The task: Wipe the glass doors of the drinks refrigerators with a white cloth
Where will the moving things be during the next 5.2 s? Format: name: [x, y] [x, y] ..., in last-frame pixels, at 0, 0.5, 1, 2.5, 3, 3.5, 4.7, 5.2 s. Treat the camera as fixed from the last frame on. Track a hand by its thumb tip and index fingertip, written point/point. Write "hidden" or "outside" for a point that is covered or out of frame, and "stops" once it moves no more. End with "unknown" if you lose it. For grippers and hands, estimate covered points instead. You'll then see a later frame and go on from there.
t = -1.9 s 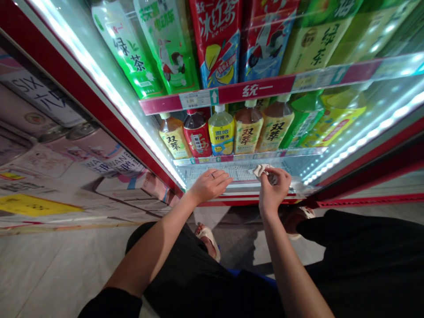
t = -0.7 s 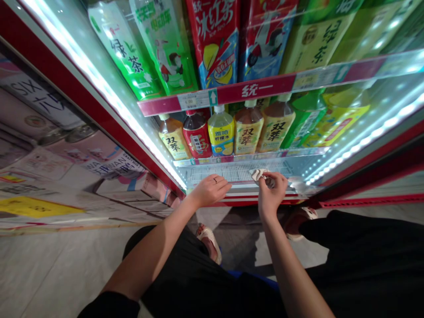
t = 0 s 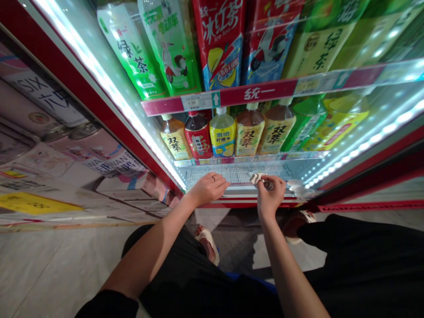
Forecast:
crumpled white cloth: [258, 178] [265, 177] [276, 174] [315, 171] [317, 174] [341, 174] [345, 176] [329, 178]
left hand: [224, 187]/[229, 185] [231, 186]/[236, 185] [244, 187]/[250, 186] [274, 185]/[292, 172] [290, 189]/[309, 174] [318, 195]/[341, 175] [311, 202]/[325, 184] [310, 203]/[320, 186]
right hand: [261, 180]/[262, 178] [268, 179]/[270, 176] [279, 176]/[280, 173] [318, 177]/[306, 177] [320, 180]/[308, 178] [342, 177]/[331, 172] [347, 176]/[344, 173] [331, 178]/[327, 175]

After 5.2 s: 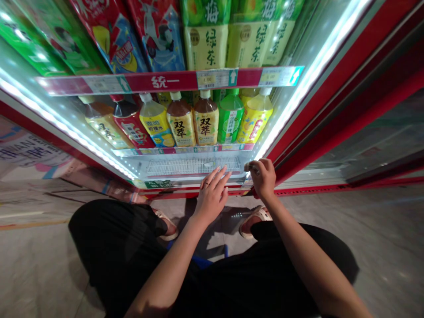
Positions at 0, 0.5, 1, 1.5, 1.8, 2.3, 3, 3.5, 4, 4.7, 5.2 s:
crumpled white cloth: [251, 167] [247, 167] [245, 167] [245, 166] [240, 169] [236, 170] [235, 170] [225, 168] [230, 169] [237, 169] [233, 168]
left hand: [224, 187]/[232, 173] [221, 186]/[228, 172] [222, 186]/[228, 172] [220, 185]/[226, 172] [219, 186]/[225, 172] [219, 184]/[224, 172] [234, 163]/[232, 168] [225, 167]/[220, 167] [234, 176]/[236, 165] [238, 172]/[244, 169] [233, 170]/[239, 167]
right hand: [252, 167]/[250, 165] [249, 168]/[245, 165] [247, 169]/[243, 165] [248, 168]/[244, 163] [243, 170]/[239, 166] [240, 171]/[235, 167] [234, 174]/[234, 162] [235, 174]/[231, 165] [240, 169]/[234, 164] [261, 163]/[255, 163] [258, 163]/[252, 162]

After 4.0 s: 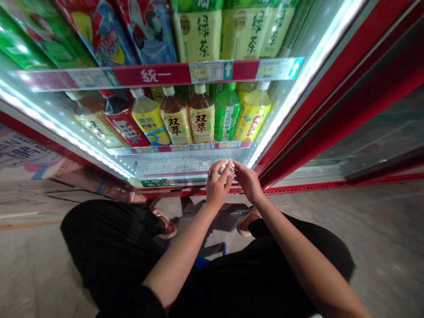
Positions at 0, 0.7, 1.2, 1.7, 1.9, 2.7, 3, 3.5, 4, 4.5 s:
left hand: [231, 174]/[233, 163] [235, 170]/[241, 167] [230, 168]/[236, 165] [226, 171]/[232, 168] [226, 169]/[233, 165] [223, 167]/[230, 164] [221, 170]/[228, 168] [220, 170]/[227, 168] [218, 168]/[225, 164] [218, 169]/[224, 165]
right hand: [237, 167]/[231, 162] [259, 161]/[252, 161] [255, 161]/[250, 160] [250, 163]/[244, 162] [248, 164]/[242, 163] [244, 165]/[238, 165] [243, 166]/[237, 167] [240, 168]/[234, 169] stops

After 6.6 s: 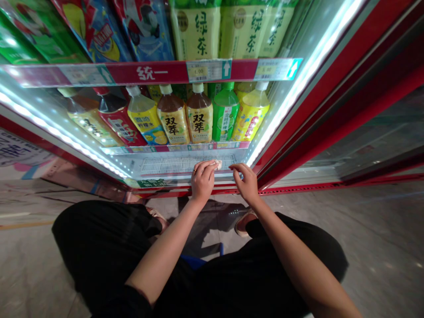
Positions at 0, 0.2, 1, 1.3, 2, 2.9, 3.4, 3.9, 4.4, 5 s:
crumpled white cloth: [217, 164] [214, 169] [211, 167] [211, 169] [212, 168] [208, 166] [206, 168] [199, 168] [191, 168] [190, 167]
left hand: [211, 169]/[218, 165] [208, 173]/[215, 171] [206, 172]/[213, 168] [206, 173]/[213, 169] [207, 172]/[214, 168] [203, 171]/[210, 168] [200, 171]/[208, 168] [194, 170]/[201, 168] [189, 171]/[196, 169] [187, 173]/[194, 176]
right hand: [234, 170]/[228, 170] [233, 169]/[227, 170] [233, 170]/[226, 170] [232, 170]/[226, 171] [231, 171]/[225, 170] [230, 169]/[224, 169] [226, 169]/[220, 169] [221, 168]/[216, 169] [205, 171]/[200, 168] [200, 176]/[198, 171]

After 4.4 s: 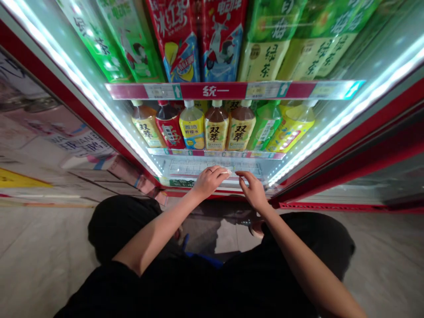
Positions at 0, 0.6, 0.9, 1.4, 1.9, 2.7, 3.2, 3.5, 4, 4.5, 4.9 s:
crumpled white cloth: [226, 173] [225, 172] [220, 171] [200, 172] [189, 171] [187, 170] [182, 168] [175, 166] [169, 166] [162, 165] [155, 165]
left hand: [224, 176]/[230, 174] [222, 178]/[228, 181] [218, 179]/[225, 181] [197, 177]/[204, 178] [185, 176]/[194, 175] [184, 174]/[191, 171] [180, 173]/[186, 170] [172, 170]/[179, 167] [166, 169]/[174, 166] [159, 168]/[168, 164] [153, 167]/[161, 165]
right hand: [239, 178]/[234, 174] [234, 182]/[231, 176] [230, 181]/[226, 177] [219, 182]/[215, 176] [206, 185]/[204, 172] [206, 187]/[203, 176] [206, 188]/[204, 176] [207, 188]/[204, 175] [196, 183]/[195, 170] [189, 185]/[191, 172] [193, 184]/[195, 171]

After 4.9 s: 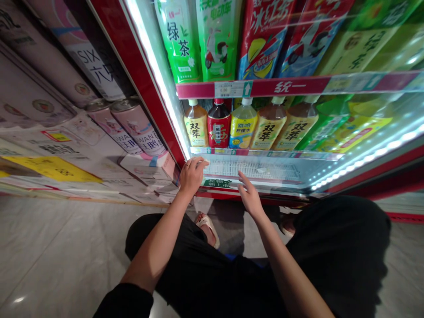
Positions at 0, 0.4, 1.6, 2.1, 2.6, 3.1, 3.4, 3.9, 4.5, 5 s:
crumpled white cloth: [202, 163] [202, 172] [212, 165] [219, 167] [225, 167] [230, 167] [233, 171] [238, 170] [243, 173] [251, 174]
left hand: [200, 166]/[208, 163] [202, 173]/[208, 172] [209, 168]/[216, 167] [219, 170]/[224, 167] [223, 170]/[228, 167] [228, 170]/[233, 168] [231, 174]/[236, 172] [234, 173]/[242, 170] [233, 176]/[241, 170] [227, 172]/[234, 169]
right hand: [238, 184]/[237, 171] [240, 185]/[239, 172] [241, 185]/[239, 176] [242, 185]/[240, 176] [243, 186]/[240, 177] [243, 186]/[241, 178] [244, 186]/[242, 177] [245, 184]/[243, 178] [246, 173]/[249, 176] [253, 174]/[259, 179]

